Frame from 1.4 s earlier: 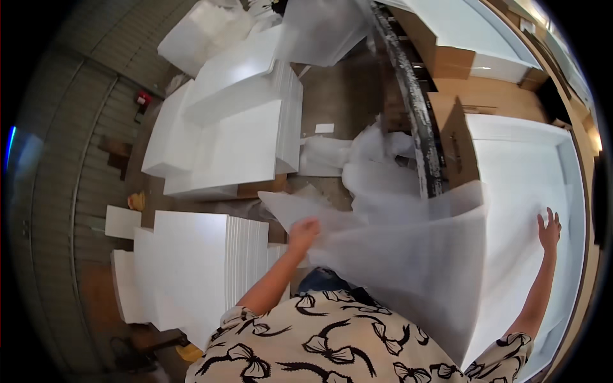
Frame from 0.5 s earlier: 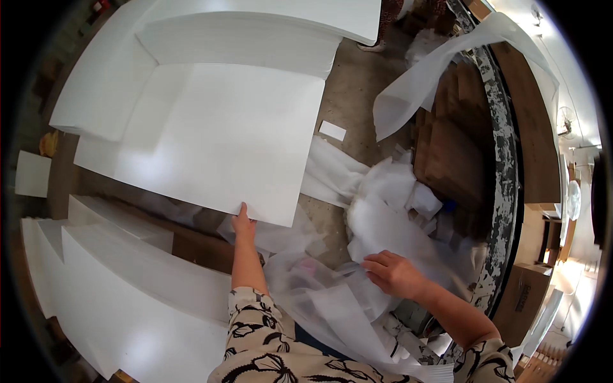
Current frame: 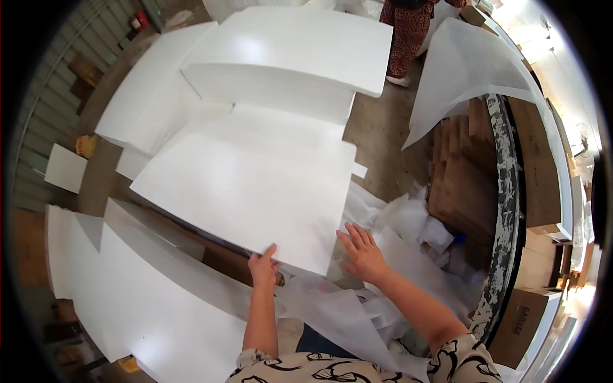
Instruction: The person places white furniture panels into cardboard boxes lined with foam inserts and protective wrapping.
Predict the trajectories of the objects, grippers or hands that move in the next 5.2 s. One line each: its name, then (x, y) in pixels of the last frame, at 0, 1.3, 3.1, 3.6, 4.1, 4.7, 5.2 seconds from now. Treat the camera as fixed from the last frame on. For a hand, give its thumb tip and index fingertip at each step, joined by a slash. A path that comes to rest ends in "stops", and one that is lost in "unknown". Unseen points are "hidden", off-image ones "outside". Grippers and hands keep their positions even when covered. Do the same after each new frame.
white furniture panel: (254, 187) (367, 149) (499, 271) (486, 258) (469, 260) stops
left hand: (273, 245)/(269, 244) (279, 185)/(295, 183) (487, 189)/(489, 193) (476, 189)/(477, 195) (484, 209)/(482, 207) (421, 188)/(425, 171) (409, 138)/(408, 141)
right hand: (348, 263)/(340, 236) (484, 209)/(489, 194) outside (472, 368)/(465, 370) (470, 355)/(465, 356) (460, 319)/(467, 320) (424, 377)/(426, 382)

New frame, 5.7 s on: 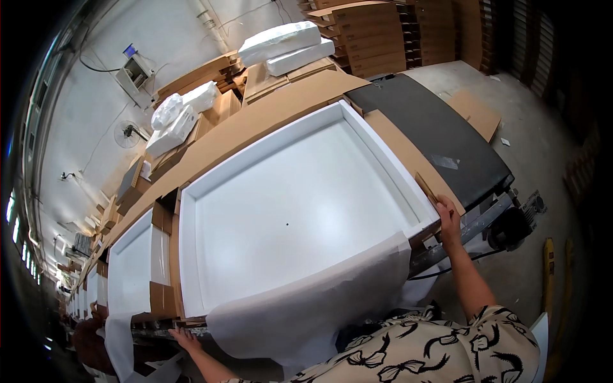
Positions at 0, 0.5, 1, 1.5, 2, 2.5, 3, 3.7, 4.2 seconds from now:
foam-lined cardboard box: (292, 215) (293, 215) (304, 189) (323, 192) (351, 156) stops
left hand: (167, 328)/(177, 325) (174, 327)/(183, 312) (195, 293)/(204, 282) (204, 293)/(213, 285) (251, 280)/(245, 277) (481, 264)/(482, 257) (515, 246)/(516, 242) (534, 227)/(527, 233) (525, 183)/(521, 185)
right hand: (442, 206)/(437, 199) (452, 188)/(444, 190) (476, 159)/(475, 170) (462, 210)/(462, 211) (498, 307)/(499, 306) (496, 353)/(496, 352) (507, 325)/(506, 326) (549, 279)/(547, 282) (545, 219)/(545, 222)

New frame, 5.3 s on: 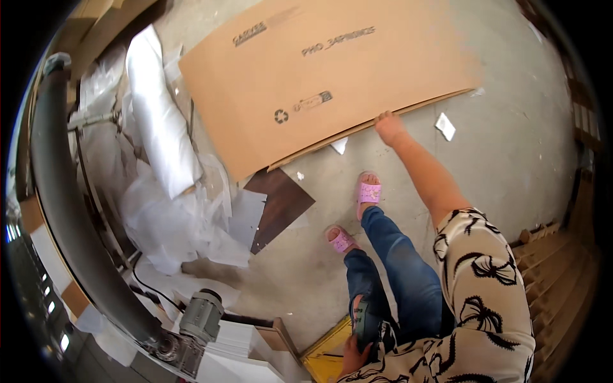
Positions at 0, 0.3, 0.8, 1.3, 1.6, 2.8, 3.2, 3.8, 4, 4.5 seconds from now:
foam-lined cardboard box: (321, 72) (317, 88) (342, 206) outside outside (69, 313) (78, 297) (72, 288) (69, 288) (73, 305)
left hand: (371, 343)/(356, 333) (380, 341)/(359, 332) (374, 270)/(357, 255) (380, 337)/(388, 321) outside/(376, 374) (191, 367)/(193, 352) (258, 362)/(265, 352) outside outside/(265, 376) (259, 362)/(263, 357)
right hand: (382, 127)/(380, 121) (384, 123)/(384, 123) (435, 202)/(443, 188) outside/(443, 375) outside (139, 366)/(134, 357) (131, 338)/(123, 332) (107, 333)/(102, 330) (104, 330)/(98, 327) (104, 331)/(95, 326)

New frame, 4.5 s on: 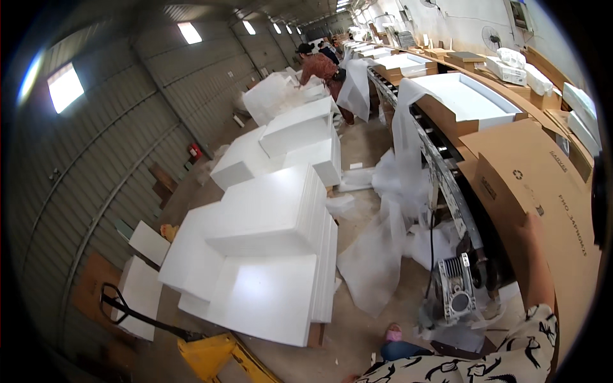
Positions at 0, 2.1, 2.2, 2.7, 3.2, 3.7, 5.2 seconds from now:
foam-lined cardboard box: (541, 206) (523, 172) (522, 171) (511, 138) (515, 134) (531, 184) (536, 190)
left hand: (366, 365)/(363, 365) (459, 174)/(463, 170) (463, 171)/(467, 166) (476, 164)/(480, 160) (482, 171)/(491, 165) (469, 173)/(484, 170) (472, 170)/(483, 164)
right hand: (519, 224)/(526, 217) (509, 208)/(518, 193) (507, 206)/(515, 190) (507, 169)/(506, 161) unknown

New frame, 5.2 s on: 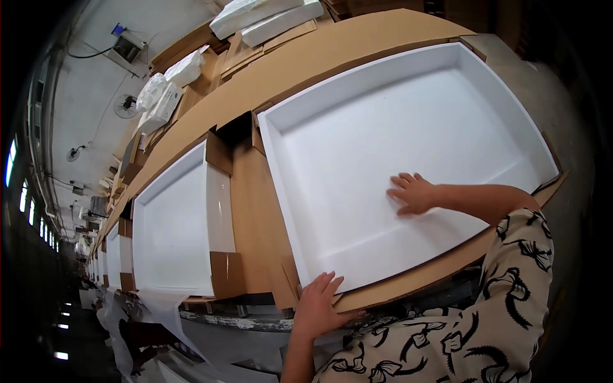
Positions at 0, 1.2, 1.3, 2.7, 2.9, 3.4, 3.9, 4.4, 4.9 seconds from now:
foam-lined cardboard box: (393, 168) (432, 189) (437, 188) (350, 223) stops
left hand: (359, 311)/(340, 278) (377, 308)/(372, 293) (383, 309)/(377, 294) outside outside (500, 366)/(502, 361) outside (497, 358)/(497, 351) outside
right hand: (401, 211)/(392, 190) (519, 231)/(519, 226) (523, 234)/(522, 229) outside outside outside outside (443, 366)/(446, 354) outside/(458, 374)

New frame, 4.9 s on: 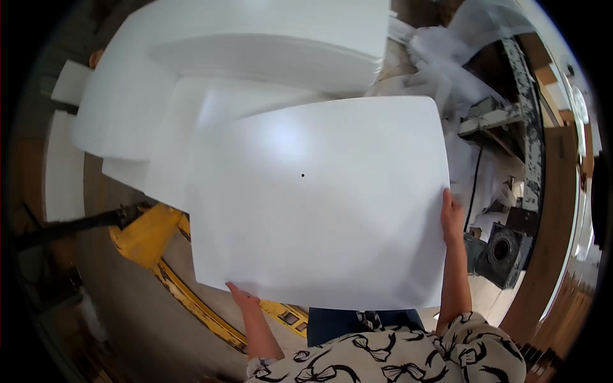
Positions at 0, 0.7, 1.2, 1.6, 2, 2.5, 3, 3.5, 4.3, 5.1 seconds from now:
white furniture panel: (321, 201) (504, 168) hidden (584, 198) (573, 229) (569, 224) (557, 219) (566, 207) (566, 207) hidden
left hand: (226, 282)/(235, 275) (295, 203)/(313, 185) (525, 64)/(522, 76) (555, 94)/(550, 101) (580, 159)/(577, 166) (577, 171)/(573, 176) (563, 168)/(552, 167) (577, 184)/(576, 184) (455, 90)/(448, 89) (374, 39)/(362, 11)
right hand: (446, 191)/(444, 209) (572, 204)/(557, 209) (576, 274)/(565, 275) (542, 339)/(529, 348) (511, 371)/(499, 380) (531, 339)/(522, 347) (527, 325)/(520, 327) (543, 239)/(548, 238) (561, 108)/(564, 100) (438, 119)/(436, 119)

